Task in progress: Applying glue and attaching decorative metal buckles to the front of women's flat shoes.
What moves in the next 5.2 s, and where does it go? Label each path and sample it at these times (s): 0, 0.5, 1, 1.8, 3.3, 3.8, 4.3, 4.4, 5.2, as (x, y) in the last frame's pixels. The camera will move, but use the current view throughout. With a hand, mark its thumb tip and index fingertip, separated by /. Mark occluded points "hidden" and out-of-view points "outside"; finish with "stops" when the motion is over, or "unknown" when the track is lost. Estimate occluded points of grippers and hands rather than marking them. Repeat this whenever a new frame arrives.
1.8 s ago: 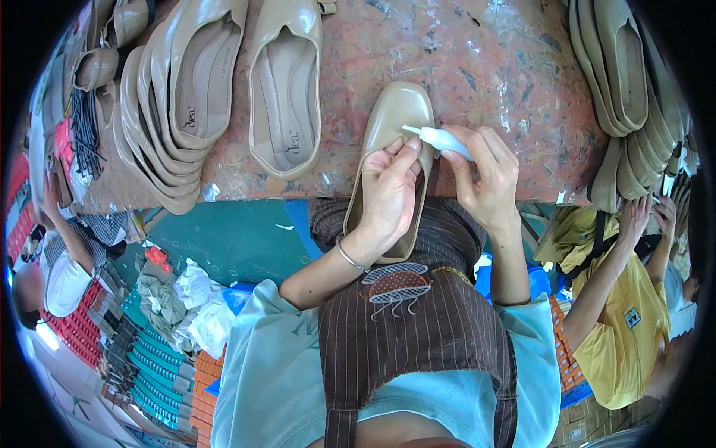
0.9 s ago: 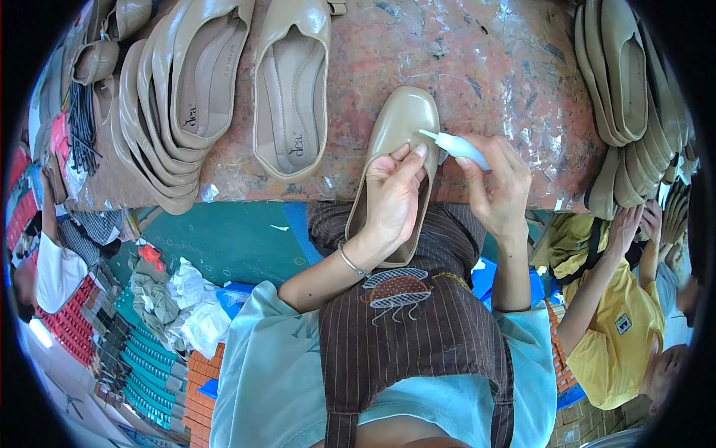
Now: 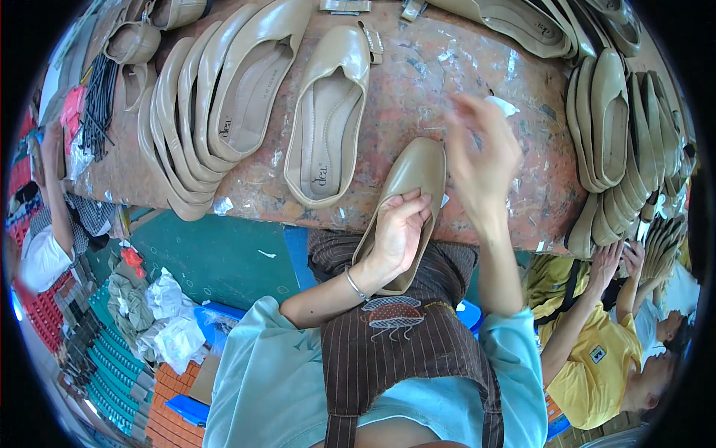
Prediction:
beige flat shoe: hidden hidden hidden hidden (529, 4) (319, 106) (234, 120) (248, 97) (267, 66)
beige flat shoe: hidden hidden hidden hidden outside (367, 71) (314, 102) (310, 157) (283, 120)
beige flat shoe: hidden hidden hidden hidden hidden (454, 60) (374, 52) (338, 60) hidden
beige bow with metal buckle: (413, 9) (404, 64) (426, 175) hidden hidden hidden hidden hidden hidden
left hand: (424, 198)/(422, 192) (420, 197)/(419, 193) (419, 199)/(429, 182) (403, 170)/(419, 162) (152, 29)/(133, 10) (368, 151)/(357, 99) (210, 101)/(220, 87) (226, 85)/(210, 72) (245, 118)/(251, 82)
right hand: (453, 109)/(465, 96) (421, 73)/(418, 55) (438, 189)/(438, 164) (423, 192)/(425, 170) outside (431, 166)/(416, 101) (378, 136)/(375, 100) (360, 131)/(363, 103) (337, 183)/(324, 135)

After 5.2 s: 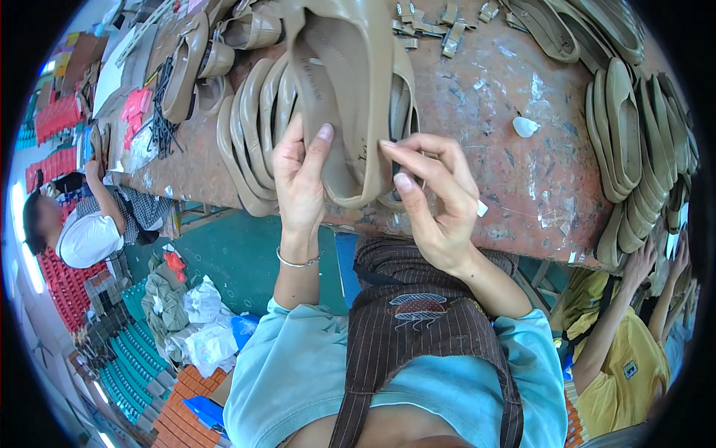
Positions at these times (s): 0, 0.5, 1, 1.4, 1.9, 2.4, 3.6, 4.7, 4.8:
small white glue bottle: (525, 127) (525, 127) (525, 127) (525, 127) (525, 127) (525, 127) (525, 127) (527, 138) (528, 144)
beige flat shoe: (341, 90) (366, 115) (258, 94) (262, 102) stops
beige flat shoe: (349, 134) (335, 114) stops
beige flat shoe: hidden hidden (380, 116) (398, 119) (436, 154) (444, 170) (475, 213) (466, 208) (466, 207)
left hand: (326, 127)/(330, 101) (344, 151)/(379, 125) (237, 121)/(232, 103) (243, 120)/(225, 109) (445, 201)/(380, 115) (461, 216)/(418, 131) (460, 208)/(468, 196) (465, 200)/(462, 190) (465, 199)/(462, 190)
right hand: (399, 177)/(392, 139) (397, 219)/(406, 194) (428, 134)/(433, 123) (423, 150)/(408, 125) (436, 195)/(419, 156) (455, 206)/(449, 166) (504, 222)/(514, 193) (517, 144)/(525, 132) (518, 149)/(524, 138)

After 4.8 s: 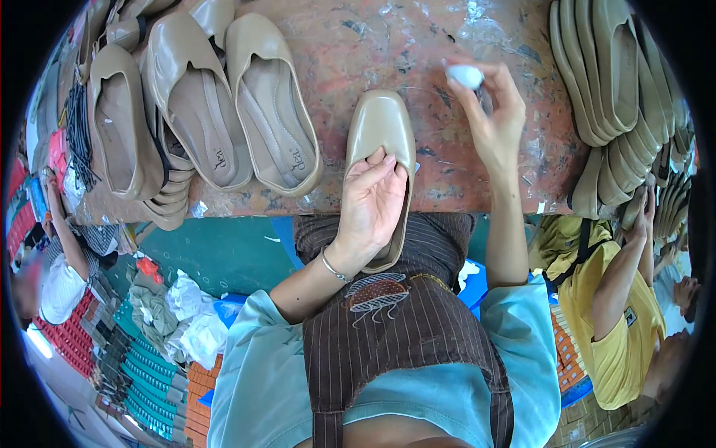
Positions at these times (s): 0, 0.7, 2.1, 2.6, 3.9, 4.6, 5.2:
small white glue bottle: (465, 76) (420, 145) (418, 147) (419, 148) (520, 78) (518, 67) (518, 67)
beige bow with metal buckle: outside outside outside outside outside outside (457, 93)
left hand: (385, 160)/(377, 150) (392, 155)/(393, 143) (394, 159)/(394, 149) (394, 159)/(397, 150) (393, 156)/(382, 158) (389, 158)/(379, 159) (383, 158)/(379, 151)
right hand: (453, 83)/(462, 69) (427, 156)/(426, 133) (424, 157)/(427, 139) (422, 157)/(429, 143) (510, 82)/(521, 71) outside (469, 109)/(476, 91)

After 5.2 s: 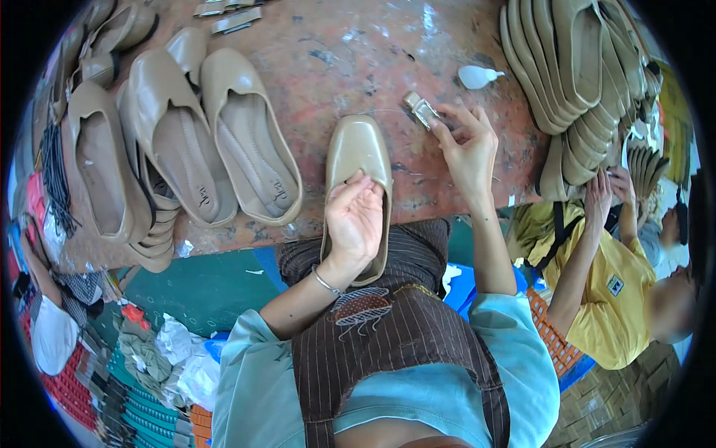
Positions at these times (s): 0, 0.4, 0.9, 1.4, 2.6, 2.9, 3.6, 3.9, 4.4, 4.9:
beige flat shoe: (358, 197) (359, 199) (357, 198) (357, 198) (358, 201) (356, 203) (384, 215) (383, 218) (368, 202) (372, 206)
beige bow with metal buckle: (423, 111) (430, 113) (358, 158) (358, 158) (365, 161) (362, 160) (418, 197) (417, 201) (389, 182) (400, 193)
left hand: (360, 179)/(357, 173) (342, 181)/(352, 169) (339, 180)/(357, 154) (342, 180)/(361, 154) (356, 160)/(367, 147) (355, 154)/(369, 151) (434, 215)/(426, 183) (424, 212)/(420, 186) (328, 200)/(380, 153) (330, 219)/(385, 159)
right hand: (434, 123)/(440, 106) (434, 131)/(444, 110) (382, 171)/(375, 144) (382, 170)/(375, 144) (372, 161)/(377, 121) (370, 161)/(375, 124) (406, 194)/(412, 146) (407, 194)/(418, 158) (392, 202)/(420, 160) (396, 196)/(415, 169)

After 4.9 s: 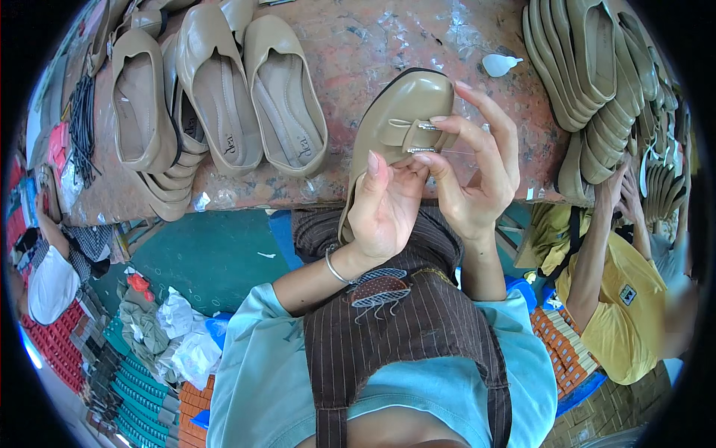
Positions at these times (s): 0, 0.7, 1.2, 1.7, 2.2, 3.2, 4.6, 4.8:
small white glue bottle: (498, 65) (498, 65) (498, 65) (498, 65) (498, 65) (500, 62) (434, 127) (431, 127)
beige flat shoe: (284, 96) (284, 96) (284, 96) (284, 96) (284, 96) (284, 96) (380, 162) (380, 162)
beige flat shoe: (394, 152) (396, 146) (395, 107) outside hidden hidden hidden hidden
beige bow with metal buckle: (422, 137) (429, 135) (401, 77) outside hidden hidden hidden hidden
left hand: (352, 156)/(410, 111) (345, 159)/(402, 115) (396, 87)/(412, 72) (372, 54)/(362, 15) unknown
right hand: (418, 150)/(437, 118) (420, 146)/(445, 118) (385, 182)/(406, 131) (462, 79)/(461, 39) (502, 120)/(517, 91) (484, 73)/(500, 61) (430, 142)/(437, 123) (428, 141)/(434, 123)

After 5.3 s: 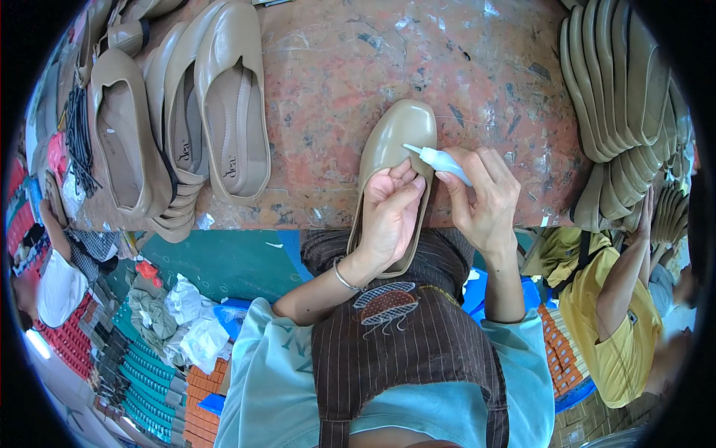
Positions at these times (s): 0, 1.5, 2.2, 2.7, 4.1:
small white glue bottle: (445, 162) (456, 92) (383, 49) stops
beige flat shoe: (393, 186) (364, 193) (342, 197) (328, 195) (24, 206)
beige bow with metal buckle: hidden hidden outside (369, 151) hidden
left hand: (418, 180)/(419, 149) (378, 193)/(360, 186) (355, 188)/(340, 189) (345, 190)/(346, 176) unknown
right hand: (443, 171)/(451, 155) (448, 98)/(458, 81) outside (404, 160)/(403, 147) (505, 79)/(511, 67)

